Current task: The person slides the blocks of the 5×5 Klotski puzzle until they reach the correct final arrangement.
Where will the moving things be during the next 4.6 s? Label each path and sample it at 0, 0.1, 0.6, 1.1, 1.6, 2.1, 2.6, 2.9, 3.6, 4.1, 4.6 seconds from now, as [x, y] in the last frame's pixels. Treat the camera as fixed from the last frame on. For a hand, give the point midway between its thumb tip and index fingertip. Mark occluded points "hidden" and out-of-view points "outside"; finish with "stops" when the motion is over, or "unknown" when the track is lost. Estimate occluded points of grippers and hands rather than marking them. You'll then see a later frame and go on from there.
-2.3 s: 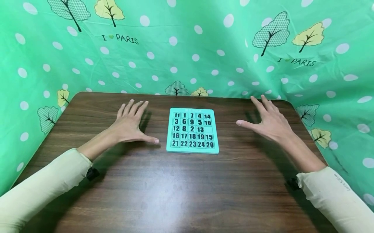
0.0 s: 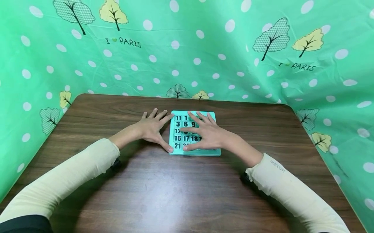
number 8 tile: [186, 131] [186, 131] [186, 131] [186, 131] [186, 131] [187, 131] [195, 131] stops
number 12 tile: [178, 131] [178, 131] [178, 131] [178, 131] [178, 131] [178, 131] [178, 131] [178, 131] [186, 131] stops
right hand: [188, 139] [190, 139] [214, 141] [201, 141] [202, 140] [193, 143] [196, 141] [184, 141] [184, 132] [184, 135] [184, 132]

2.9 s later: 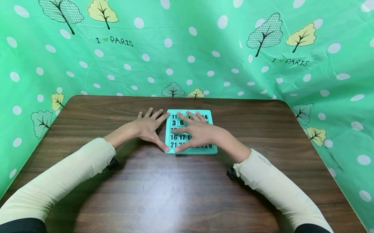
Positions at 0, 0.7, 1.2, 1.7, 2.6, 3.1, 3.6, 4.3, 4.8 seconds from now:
number 12 tile: [174, 130] [182, 130] stops
number 9 tile: [189, 123] [189, 123] [189, 123] [189, 123] [189, 123] [189, 123] [189, 123] [190, 123] [181, 123]
right hand: [180, 140] [179, 131] [180, 134] [180, 131] [185, 129] [188, 128] [197, 138] [193, 134] [200, 131]

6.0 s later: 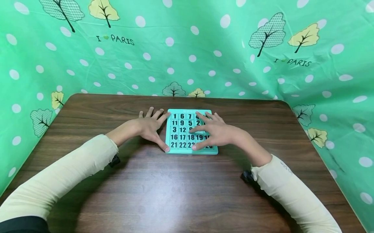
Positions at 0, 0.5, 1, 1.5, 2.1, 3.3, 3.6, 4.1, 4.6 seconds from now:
number 2 tile: [198, 123] [198, 123] [198, 123] [198, 123] [198, 123] [190, 122] [189, 117] stops
number 8 tile: [191, 130] [199, 130] stops
number 9 tile: [182, 123] [182, 123] [182, 123] [182, 123] [182, 123] [182, 123] [182, 123] [190, 123] [191, 124]
right hand: [198, 140] [198, 131] [196, 132] [200, 135] [200, 125] [196, 131] [191, 127] stops

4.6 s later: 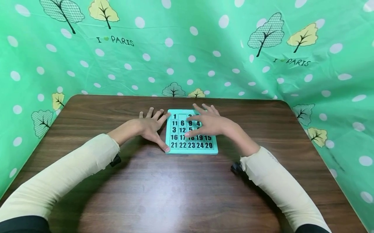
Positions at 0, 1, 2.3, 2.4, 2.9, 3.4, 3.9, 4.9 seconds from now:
number 2 tile: [190, 116] [179, 117] stops
number 12 tile: [182, 130] [182, 130] [182, 130] [182, 130] [182, 130] [174, 130] stops
number 3 tile: [174, 129] [174, 129] [175, 129] [175, 129] [175, 123] [175, 123] [175, 123] [183, 123]
number 11 tile: [175, 123] [175, 123] [175, 123] [175, 123] [175, 123] [183, 123] [182, 130] [182, 130]
right hand: [192, 128] [191, 128] [184, 137] [183, 138] [190, 139] [188, 133] [180, 133] [185, 130]

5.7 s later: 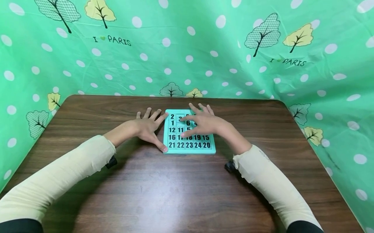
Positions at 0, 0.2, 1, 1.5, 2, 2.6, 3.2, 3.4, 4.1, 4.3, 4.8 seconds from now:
number 4 tile: hidden [196, 123] [196, 123] [188, 123] [188, 123] [187, 119] stops
number 7 tile: hidden hidden [195, 117] [195, 117] [196, 123] [196, 123] [196, 123] [196, 123] [187, 123] stops
right hand: [186, 128] [188, 126] [201, 130] [197, 126] [194, 124] [193, 129] [187, 127] [201, 131] [190, 126] [176, 124] [182, 129]

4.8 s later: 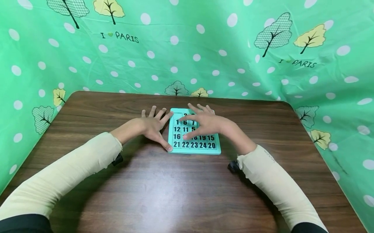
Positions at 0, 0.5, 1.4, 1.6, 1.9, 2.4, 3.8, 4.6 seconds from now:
number 6 tile: [185, 122] [185, 122] [178, 122] stops
number 5 tile: [193, 129] [193, 129] [193, 129] [193, 129] [193, 129] [194, 122] hidden [193, 122]
right hand: [188, 129] [191, 124] [187, 131] [198, 131] [194, 133] [202, 133] [193, 134] [206, 130]

